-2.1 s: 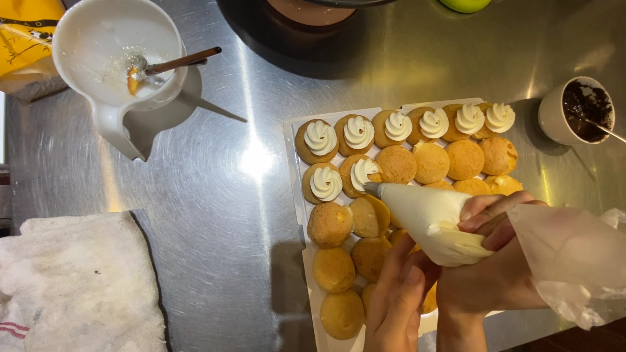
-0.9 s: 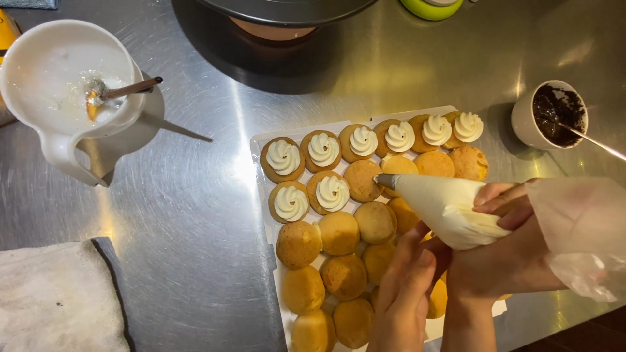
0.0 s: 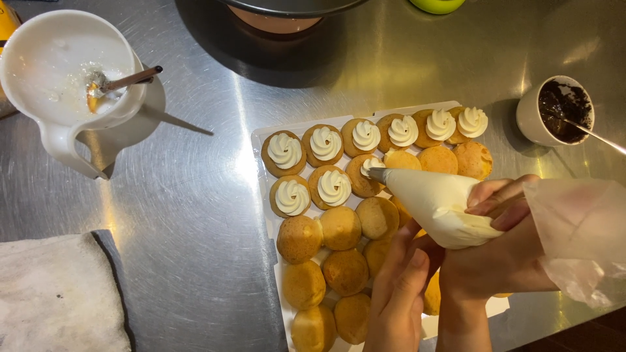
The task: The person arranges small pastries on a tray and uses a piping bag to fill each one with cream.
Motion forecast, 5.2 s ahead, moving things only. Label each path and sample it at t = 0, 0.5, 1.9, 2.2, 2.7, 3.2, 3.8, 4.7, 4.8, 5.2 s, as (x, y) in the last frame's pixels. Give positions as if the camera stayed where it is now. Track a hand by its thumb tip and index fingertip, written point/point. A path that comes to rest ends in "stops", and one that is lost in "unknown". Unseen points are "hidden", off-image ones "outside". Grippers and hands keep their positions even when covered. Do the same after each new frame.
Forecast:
piping bag of white cream: (456, 207) (455, 220) (489, 204) (490, 200) (483, 213) (488, 220) (493, 198) (479, 328) (458, 322) outside
left hand: (421, 251)/(433, 211) (424, 268)/(433, 221) (465, 242)/(467, 207) (462, 240)/(466, 205) (458, 254)/(463, 213) (468, 259)/(473, 217) (462, 239)/(466, 203) unknown
right hand: (555, 207)/(512, 238) (533, 217)/(504, 254) (567, 208)/(548, 243) (566, 209)/(549, 244) (563, 220)/(541, 255) (569, 225)/(546, 261) (574, 207)/(544, 228) (527, 237)/(469, 309) (492, 251)/(435, 303) (625, 236)/(605, 152)

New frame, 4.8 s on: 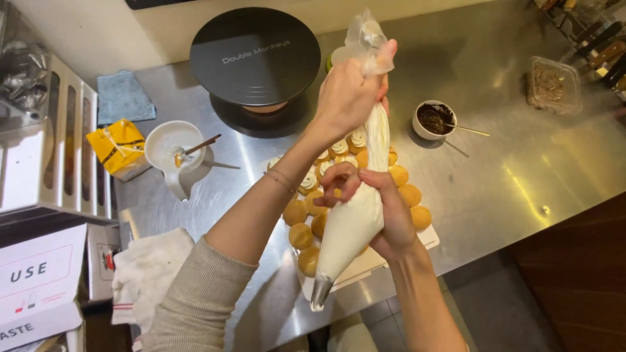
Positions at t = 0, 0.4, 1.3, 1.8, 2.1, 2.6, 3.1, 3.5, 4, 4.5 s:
piping bag of white cream: (360, 210) (444, 167) (430, 148) (423, 158) (422, 156) (417, 158) (420, 166) (425, 166) (426, 157) (443, 154)
left hand: (391, 48)/(372, 106) (464, 166)/(430, 132) (408, 186)/(403, 184) (402, 174)/(420, 169) (403, 172)/(423, 168) (397, 176)/(415, 167) (400, 183)/(418, 174) (405, 183)/(423, 177) (406, 175)/(424, 168) (429, 174)/(445, 165)
right hand: (363, 175)/(347, 203) (439, 166)/(437, 134) (457, 125)/(441, 147) (453, 141)/(432, 154) (453, 138)/(435, 158) (448, 140)/(430, 162) (451, 147)/(431, 169) (456, 146)/(438, 169) (458, 137)/(440, 160) (480, 133)/(460, 156)

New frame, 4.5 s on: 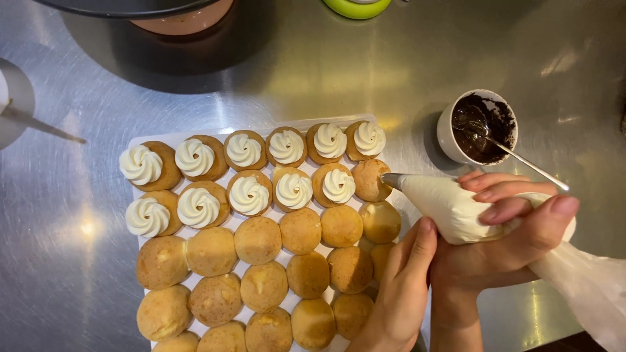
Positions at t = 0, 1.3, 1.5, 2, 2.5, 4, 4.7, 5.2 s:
piping bag of white cream: (466, 210) (454, 214) (454, 218) (465, 219) (472, 200) (213, 311) (203, 319) (227, 320)
left hand: (428, 222)/(458, 208) (413, 226)/(435, 205) (414, 230)/(441, 210) (425, 232)/(448, 217) (431, 213)/(457, 194) (246, 286)/(296, 263) (219, 301)/(276, 268) (239, 305)/(288, 277)
right hand: (567, 208)/(496, 223) (549, 210)/(476, 233) (547, 212)/(478, 238) (567, 214)/(490, 237) (584, 193)/(501, 213) outside/(251, 327) outside/(241, 340) (287, 344)/(258, 340)

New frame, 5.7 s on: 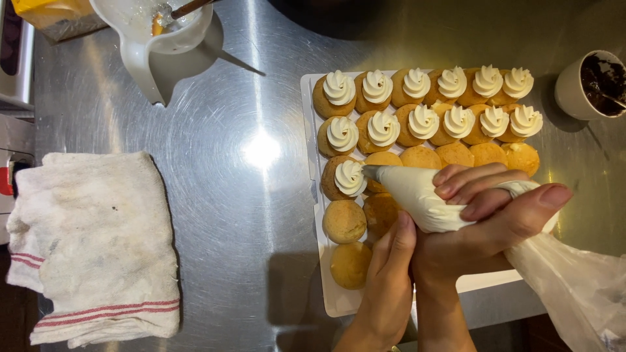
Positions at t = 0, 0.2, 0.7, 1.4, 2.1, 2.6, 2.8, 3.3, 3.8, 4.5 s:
piping bag of white cream: (444, 202) (463, 198) (477, 200) (467, 201) (473, 216) (486, 192) (517, 193) (519, 194) (511, 193) (513, 212)
left hand: (404, 214)/(438, 198) (422, 212)/(447, 202) (435, 213)/(467, 203) (426, 214)/(455, 197) (430, 226)/(462, 213) (444, 208)/(468, 195) (470, 209)/(495, 210) (472, 209)/(495, 199) (462, 210)/(487, 196) (463, 226)/(487, 213)
right hand: (559, 200)/(474, 222) (610, 206)/(505, 222) (603, 197)/(508, 217) (598, 203)/(500, 225) (597, 211)/(503, 238) outside/(525, 220) outside/(566, 219) outside/(553, 218) outside/(546, 222) outside/(548, 241)

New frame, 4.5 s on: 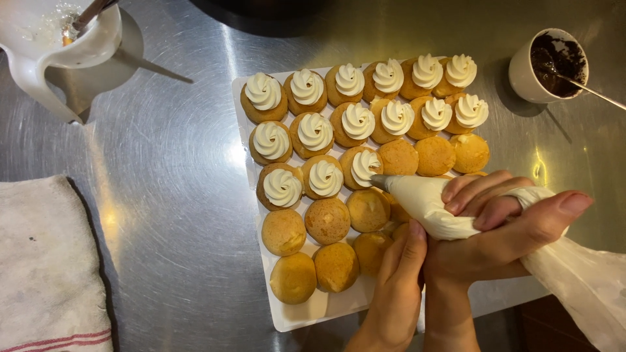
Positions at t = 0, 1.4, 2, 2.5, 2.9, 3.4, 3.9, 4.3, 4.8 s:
piping bag of white cream: (450, 210) (491, 178) (481, 194) (492, 197) (501, 179) (533, 180) (531, 172) (524, 177) (524, 191)
left hand: (416, 225)/(443, 207) (448, 196)/(479, 186) (439, 211)/(466, 194) (445, 215)/(474, 201) (454, 198)/(485, 187) (492, 195)/(520, 191) (481, 192)/(509, 185) (473, 197)/(498, 185) (470, 211)/(493, 197)
right hand: (578, 206)/(487, 238) outside/(534, 205) outside/(517, 225) outside/(527, 228) outside/(542, 208) outside/(581, 199) outside/(573, 202) outside/(566, 211) outside/(563, 227)

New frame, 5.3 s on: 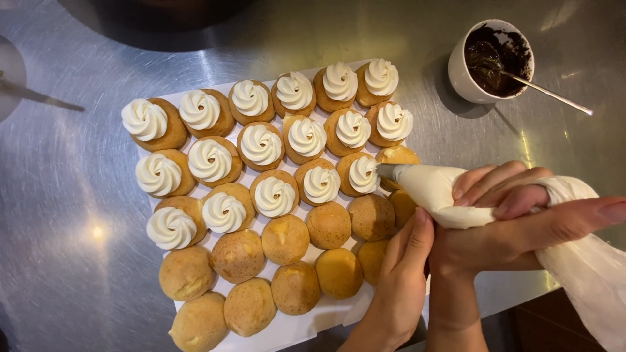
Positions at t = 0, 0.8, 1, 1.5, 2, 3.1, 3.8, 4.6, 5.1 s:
piping bag of white cream: (460, 199) (493, 189) (488, 184) (481, 196) (487, 205) (410, 261) (256, 302) (233, 326) (253, 329)
left hand: (421, 213)/(452, 197) (459, 204)/(488, 194) (452, 202)/(480, 189) (444, 209)/(475, 193) (449, 219)/(478, 196) (374, 262)/(396, 232) (276, 274)/(321, 250) (256, 293)/(303, 254) (273, 293)/(320, 264)
right hand: (612, 215)/(508, 229) outside/(542, 216) outside/(539, 210) outside/(528, 226) outside/(534, 241) (562, 299)/(471, 274) outside/(324, 329) outside/(308, 349) outside

